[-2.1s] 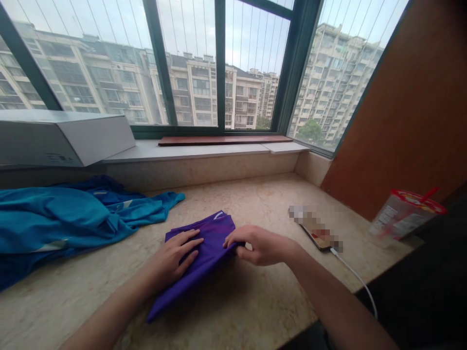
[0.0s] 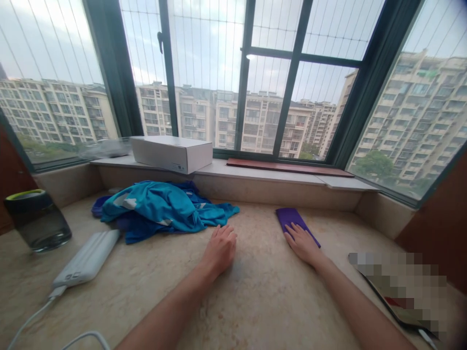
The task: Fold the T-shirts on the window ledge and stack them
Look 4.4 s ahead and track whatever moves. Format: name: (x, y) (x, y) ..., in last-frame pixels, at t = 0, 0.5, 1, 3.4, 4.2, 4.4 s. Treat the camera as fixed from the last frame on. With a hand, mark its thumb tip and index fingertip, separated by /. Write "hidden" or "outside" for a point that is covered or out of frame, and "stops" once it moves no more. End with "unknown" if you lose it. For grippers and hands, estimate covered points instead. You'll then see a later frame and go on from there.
purple T-shirt: (293, 224) (304, 220) stops
turquoise T-shirt: (164, 206) (165, 208) (198, 259) (159, 254) (234, 270) (235, 286)
left hand: (233, 241)/(239, 240) (193, 223)/(198, 213) (267, 317)/(278, 288) unknown
right hand: (286, 235)/(286, 227) (276, 239)/(273, 229) (246, 267)/(233, 260) unknown

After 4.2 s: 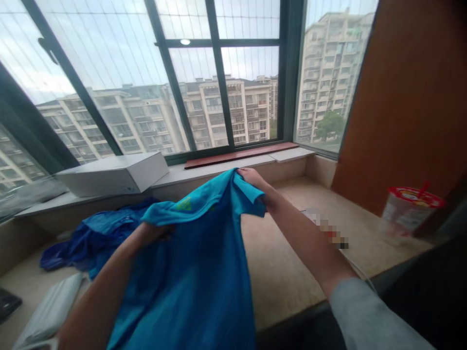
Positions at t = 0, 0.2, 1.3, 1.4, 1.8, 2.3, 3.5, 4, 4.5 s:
turquoise T-shirt: (197, 267) (210, 277) (233, 276) (238, 275) (239, 282) (233, 281) (223, 276) (215, 276) (216, 278)
right hand: (234, 173)/(236, 174) (227, 189)/(230, 183) (253, 209)/(253, 209) (255, 202)/(255, 202) (241, 211)/(240, 209) (239, 227)/(238, 219) (226, 227)/(230, 215) (224, 223)/(229, 212) (189, 239)/(190, 233)

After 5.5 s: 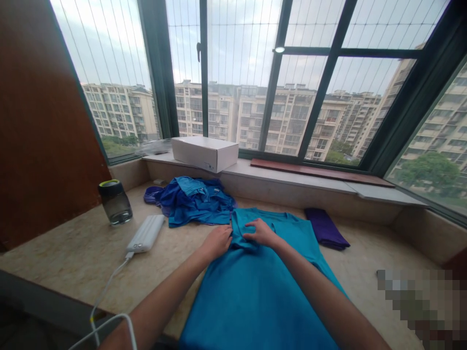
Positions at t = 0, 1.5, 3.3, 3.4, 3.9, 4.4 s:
turquoise T-shirt: (263, 282) (268, 287) (279, 297) (277, 299) (272, 284) (275, 279)
left hand: (231, 238)/(236, 236) (250, 228)/(249, 220) (229, 246)/(228, 241) (236, 233)/(240, 227) (235, 208)/(236, 207) (217, 260)/(222, 263)
right hand: (242, 240)/(244, 225) (291, 234)/(294, 225) (322, 266)/(317, 263) (315, 248)/(309, 244) (312, 226)/(309, 226) (339, 286)/(329, 285)

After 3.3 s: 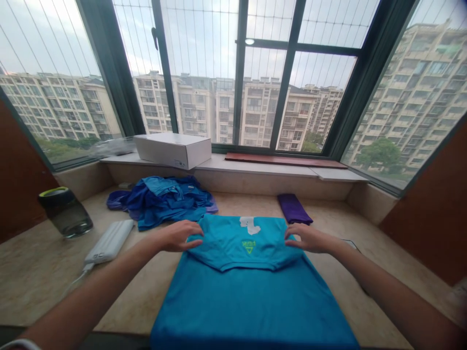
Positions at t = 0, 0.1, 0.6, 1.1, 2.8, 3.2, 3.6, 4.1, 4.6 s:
turquoise T-shirt: (250, 277) (249, 280) (246, 269) (246, 263) (264, 283) (272, 291) (269, 275) (268, 299) (264, 289)
left hand: (201, 241)/(201, 236) (209, 227)/(214, 221) (208, 203)/(209, 203) (189, 256)/(194, 258) unknown
right hand: (286, 243)/(283, 242) (281, 229)/(278, 226) (280, 211)/(278, 211) (299, 257)/(292, 258) outside (318, 312)/(313, 305) (286, 290)/(279, 268) outside/(296, 340) (281, 258)/(282, 248)

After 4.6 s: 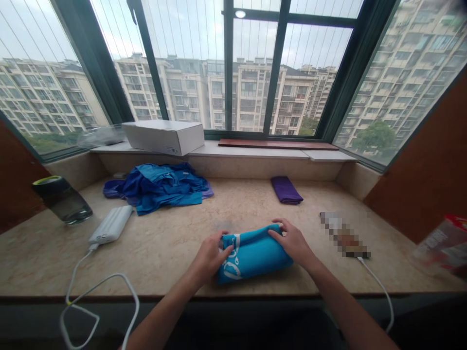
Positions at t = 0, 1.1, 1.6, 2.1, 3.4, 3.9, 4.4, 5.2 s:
turquoise T-shirt: (254, 255) (260, 237) (276, 221) (286, 186) (296, 188) stops
blue Yantai marathon T-shirt: (162, 181) (162, 181) (162, 181) (162, 181) hidden (203, 168) (224, 149) (222, 111)
left hand: (232, 245)/(230, 234) (257, 222)/(258, 227) (251, 208)/(255, 220) (244, 205)/(251, 220) unknown
right hand: (271, 230)/(272, 223) (290, 214)/(267, 214) (277, 201)/(270, 202) (285, 176)/(289, 174) unknown

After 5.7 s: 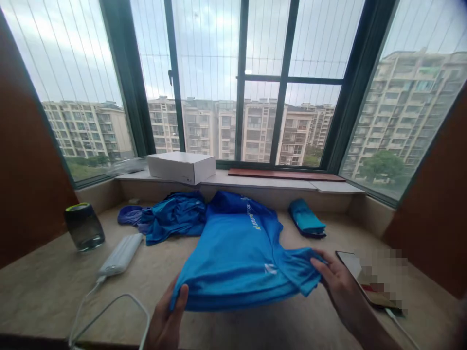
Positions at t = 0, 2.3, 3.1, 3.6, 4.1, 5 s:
blue Yantai marathon T-shirt: (241, 253) (238, 259) (242, 271) (251, 285) (255, 289) (252, 286)
left hand: (193, 281)/(193, 267) (218, 211)/(216, 211) (205, 271)/(206, 265) (225, 266)/(225, 259) (226, 244)/(225, 236) (217, 245)/(212, 238)
right hand: (309, 260)/(304, 254) (288, 209)/(289, 206) (282, 338)/(281, 343) (286, 339)/(277, 318) (306, 244)/(310, 245) (295, 229)/(297, 230)

